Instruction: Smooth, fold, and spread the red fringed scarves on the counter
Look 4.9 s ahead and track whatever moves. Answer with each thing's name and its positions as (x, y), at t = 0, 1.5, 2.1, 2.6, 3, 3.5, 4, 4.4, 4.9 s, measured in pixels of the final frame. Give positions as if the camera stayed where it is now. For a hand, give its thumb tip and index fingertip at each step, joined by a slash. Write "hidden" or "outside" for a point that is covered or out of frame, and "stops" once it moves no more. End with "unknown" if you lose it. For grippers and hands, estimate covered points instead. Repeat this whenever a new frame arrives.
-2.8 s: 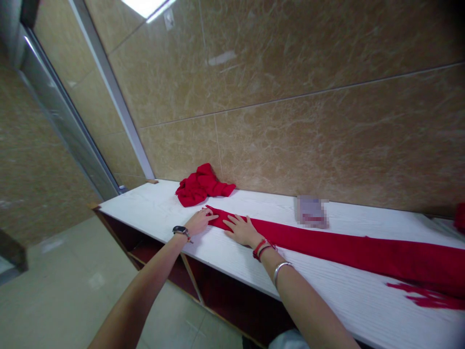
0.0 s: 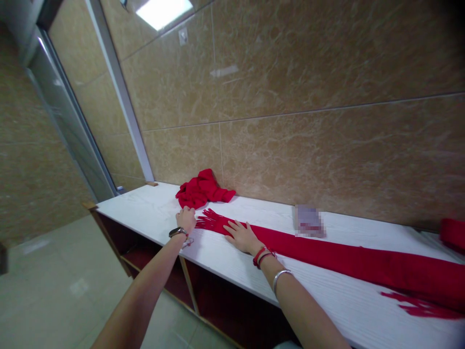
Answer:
red fringed scarf: (331, 256) (315, 247) stops
left hand: (195, 216)/(199, 213) (218, 225)/(225, 218) (250, 233)/(254, 225) (249, 231)/(254, 222) (250, 230)/(254, 223) (317, 253)/(318, 242) (317, 252)/(320, 243) (307, 259)/(308, 250) (313, 239)/(311, 240)
right hand: (225, 236)/(224, 226) (268, 249)/(267, 235) (309, 257)/(301, 247) (396, 265)/(381, 253) outside (371, 260)/(357, 244) outside (348, 274)/(339, 263) (339, 259)/(329, 256)

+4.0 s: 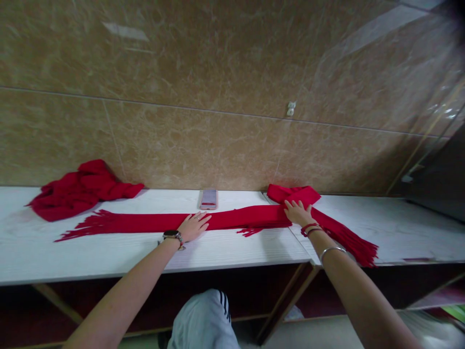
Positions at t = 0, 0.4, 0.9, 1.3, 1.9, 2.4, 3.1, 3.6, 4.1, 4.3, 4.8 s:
red fringed scarf: (217, 221) (208, 222) (209, 222) (208, 223) (220, 204) (265, 210) (270, 210) (269, 216) (269, 216) (271, 214) (260, 218)
left hand: (208, 225)/(212, 218) (199, 232)/(202, 225) (206, 216)/(206, 217) (213, 214)/(212, 217) (228, 190)/(230, 188) (282, 192)/(281, 189) (270, 213)/(272, 201) (264, 216)/(275, 211) (269, 216)/(270, 209) (268, 219)/(269, 211) (265, 224)/(266, 211)
right hand: (285, 207)/(283, 199) (221, 232)/(219, 228) (218, 224)/(215, 224) (217, 228)/(217, 229) (236, 205)/(233, 206) (290, 203)/(283, 199) (295, 203)/(284, 195) (299, 215)/(287, 206) (298, 221)/(284, 212) (289, 206)/(280, 199) (272, 213)/(268, 208)

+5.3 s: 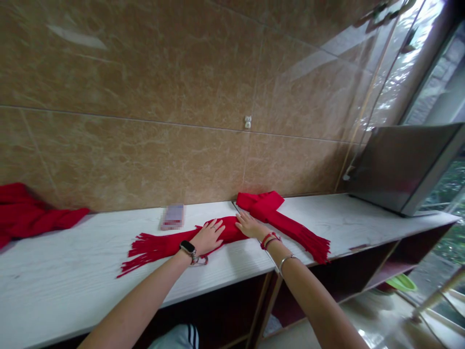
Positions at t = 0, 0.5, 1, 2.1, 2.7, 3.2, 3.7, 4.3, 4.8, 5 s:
red fringed scarf: (225, 231) (199, 236) (203, 235) (176, 248) (159, 251) (181, 243) (185, 243) (187, 241) (188, 241) (185, 244)
left hand: (222, 241)/(226, 227) (197, 242)/(200, 230) unknown
right hand: (239, 226)/(235, 224) (223, 211)/(220, 203) (225, 226)/(224, 217) (192, 243)/(186, 232) (164, 254)/(161, 239) (145, 270)/(146, 260) (133, 271)/(133, 258) (143, 257)/(134, 255) (133, 259)/(134, 251) (127, 268)/(131, 258)

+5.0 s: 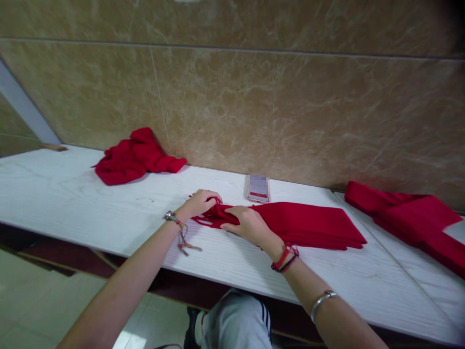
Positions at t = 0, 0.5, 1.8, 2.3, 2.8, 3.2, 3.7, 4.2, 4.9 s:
left hand: (212, 199)/(221, 204) (214, 195)/(218, 183) (220, 209)/(225, 199) (203, 200)/(212, 203) (215, 202)/(219, 199) (213, 196)/(213, 207) (218, 212)/(220, 210) (216, 211)/(218, 211) (218, 208)/(220, 208)
right hand: (222, 224)/(223, 214) (239, 194)/(236, 196) (235, 194)/(232, 194) (222, 213)/(221, 217) (235, 210)/(228, 207) (237, 211)/(226, 213) stops

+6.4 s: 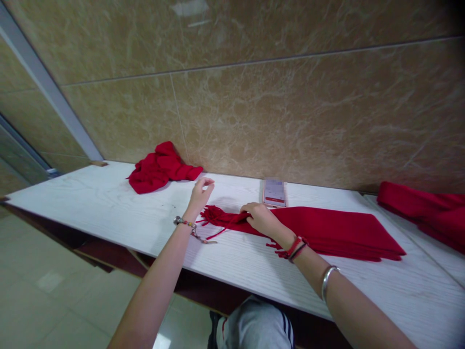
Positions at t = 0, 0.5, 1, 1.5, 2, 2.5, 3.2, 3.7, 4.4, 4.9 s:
red fringed scarf: (305, 229) (306, 228) (305, 229) (302, 228) (293, 227) (293, 226) (294, 224) (326, 215) (350, 231) (348, 230)
left hand: (213, 187)/(215, 185) (235, 219)/(239, 211) (230, 207)/(228, 212) (221, 204)/(230, 197) (202, 198)/(200, 195) (202, 197)/(206, 199) (211, 203)/(221, 202) (341, 154)/(352, 126) (338, 240)/(335, 218) (337, 219)/(332, 211)
right hand: (251, 217)/(240, 216) (250, 217)/(238, 215) (240, 210)/(240, 210) (230, 226)/(230, 212) (238, 233)/(233, 221) (232, 219)/(225, 216) (236, 210)/(232, 211) (354, 182)/(351, 170) (384, 220)/(383, 224) (388, 215)/(375, 208)

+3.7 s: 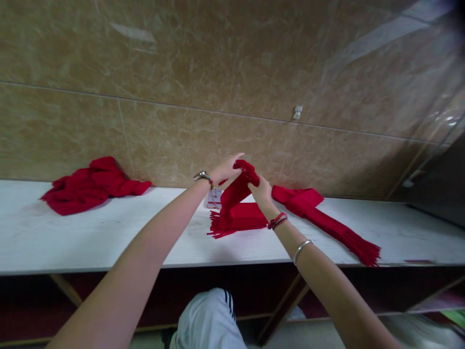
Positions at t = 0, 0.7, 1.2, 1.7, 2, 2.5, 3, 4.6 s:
red fringed scarf: (238, 206) (254, 214) (252, 213) (248, 216) (236, 217) (230, 216) (228, 215) (218, 211)
left hand: (239, 171)/(243, 157) (247, 220)/(247, 208) (245, 208)/(245, 205) unknown
right hand: (248, 185)/(248, 179) (266, 205)/(267, 207) (264, 201)/(262, 199) (257, 216)/(252, 210) (247, 219)/(241, 214) (242, 221)/(236, 216) (240, 220)/(239, 203) (235, 226)/(238, 226)

